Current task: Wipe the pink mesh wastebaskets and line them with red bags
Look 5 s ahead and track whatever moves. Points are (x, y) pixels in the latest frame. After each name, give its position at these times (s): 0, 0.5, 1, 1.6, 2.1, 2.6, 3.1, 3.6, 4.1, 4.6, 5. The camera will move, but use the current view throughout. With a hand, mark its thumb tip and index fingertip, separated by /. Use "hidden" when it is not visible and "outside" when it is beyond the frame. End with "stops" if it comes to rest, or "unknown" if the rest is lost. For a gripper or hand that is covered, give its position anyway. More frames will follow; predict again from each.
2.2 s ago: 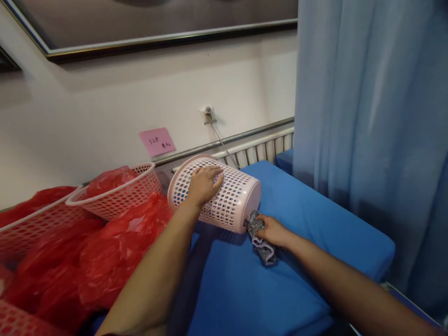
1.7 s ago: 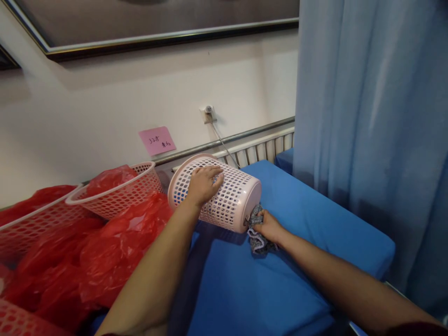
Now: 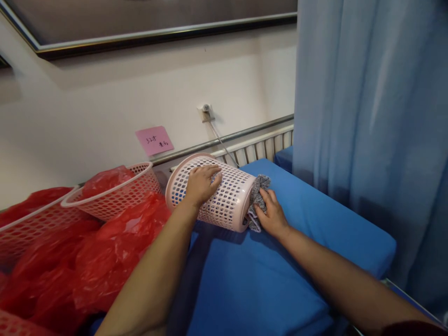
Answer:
pink mesh wastebasket: (214, 193) (215, 193) (214, 195) (215, 193) (215, 195) (216, 194) (215, 194) (214, 193) (224, 181) (223, 187) (241, 197)
gray cleaning cloth: (258, 200) (230, 249) (265, 189) (236, 258) (240, 241) (258, 206) (263, 213) (267, 219) (275, 210) (274, 200) (253, 221)
left hand: (221, 175)/(222, 170) (221, 175)/(223, 171) (221, 176)/(223, 172) (221, 175)/(223, 171) (221, 175)/(223, 172) (220, 177)/(222, 173) (220, 177)/(221, 172) (211, 175)/(208, 161) (197, 170)/(196, 171) (238, 225)/(242, 222) (237, 253)/(244, 246)
right hand: (258, 204)/(258, 188) (249, 263)/(229, 253) (264, 185)/(259, 178) (246, 250)/(233, 235) (256, 247)/(244, 243) (257, 205)/(257, 194) unknown

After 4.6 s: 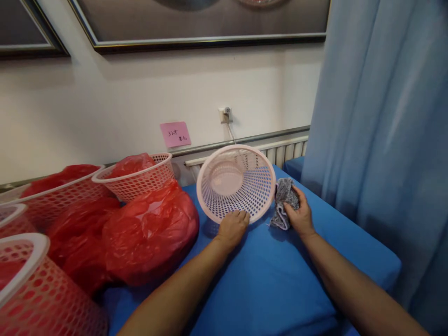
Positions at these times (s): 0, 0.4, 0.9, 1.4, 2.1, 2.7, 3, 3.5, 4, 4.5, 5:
pink mesh wastebasket: (235, 184) (252, 195) (238, 189) (234, 189) (232, 190) (237, 190) (238, 190) (241, 189) (242, 191) stops
gray cleaning cloth: (283, 203) (259, 220) (237, 217) (246, 216) (237, 221) (252, 209) (243, 218) (252, 210) (264, 195) (257, 206) (240, 221)
left hand: (246, 222)/(250, 219) (243, 246)/(250, 241) (229, 225)/(231, 223) (223, 223)/(223, 223) (229, 228)/(230, 227) (222, 223)/(222, 226) (233, 230)/(233, 228) (230, 229)/(229, 229) (225, 226)/(225, 228) (226, 227)/(225, 231) (236, 236)/(239, 233)
right hand: (284, 205)/(290, 189) (264, 222)/(260, 208) (242, 225)/(236, 210) (252, 225)/(243, 214) (249, 234)/(236, 224) (259, 223)/(249, 216) (251, 231)/(240, 219) (260, 223)/(249, 210) (270, 210)/(261, 201) (267, 218)/(255, 211) (257, 234)/(241, 226)

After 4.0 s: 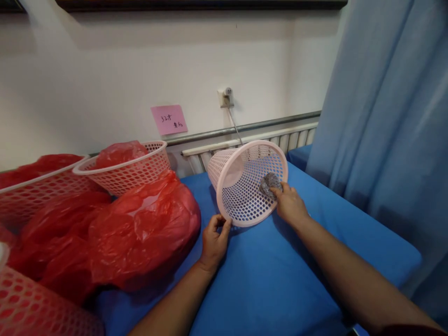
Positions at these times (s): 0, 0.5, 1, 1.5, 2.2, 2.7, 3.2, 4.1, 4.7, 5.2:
pink mesh wastebasket: (248, 182) (250, 183) (250, 184) (245, 184) (246, 180) (245, 180) (248, 184) (243, 182) (240, 189) (238, 185)
gray cleaning cloth: (270, 186) (263, 198) (245, 214) (245, 220) (249, 215) (255, 209) (241, 212) (204, 220) (221, 158) (280, 216)
left hand: (231, 220)/(229, 223) (231, 221)/(230, 226) (243, 231)/(245, 228) (236, 223)/(234, 219) (241, 227)/(241, 224) (239, 226)/(239, 224) (233, 221)/(235, 221) (231, 225)/(234, 225) (233, 226)/(233, 227) (232, 223)/(233, 223)
right hand: (277, 202)/(266, 192) (274, 211)/(261, 203) (264, 228)/(246, 220) (259, 233)/(241, 222) (258, 229)/(243, 217) (266, 222)/(251, 211) unknown

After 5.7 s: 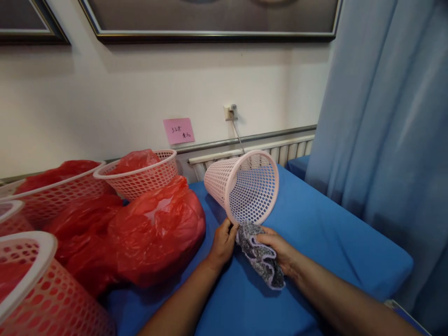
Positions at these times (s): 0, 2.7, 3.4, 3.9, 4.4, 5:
gray cleaning cloth: (260, 253) (268, 209) (237, 150) (238, 175) (240, 205) (213, 184)
left hand: (239, 223)/(241, 222) (226, 217)/(224, 221) (228, 220)/(227, 223) (234, 220)/(234, 220) (228, 222)/(231, 226) (232, 223)/(232, 224)
right hand: (254, 241)/(248, 235) (281, 216)/(272, 215) (252, 171)/(243, 154) unknown

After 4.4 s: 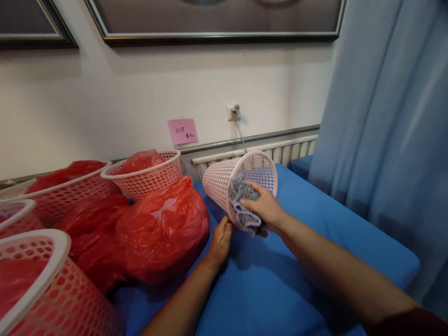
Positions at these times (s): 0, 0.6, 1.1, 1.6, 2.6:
gray cleaning cloth: (244, 204) (217, 183) (279, 217) (264, 242) (262, 215)
right hand: (239, 203)/(238, 185) (235, 188)/(224, 186) (270, 201)/(270, 203) (260, 221)/(251, 215) (276, 224)/(267, 221)

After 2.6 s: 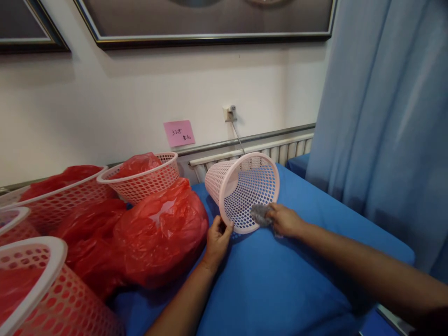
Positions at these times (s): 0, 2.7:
gray cleaning cloth: (261, 215) (238, 237)
left hand: (235, 221)/(232, 223) (221, 221)/(234, 226)
right hand: (276, 223)/(266, 221) (259, 249)/(241, 244)

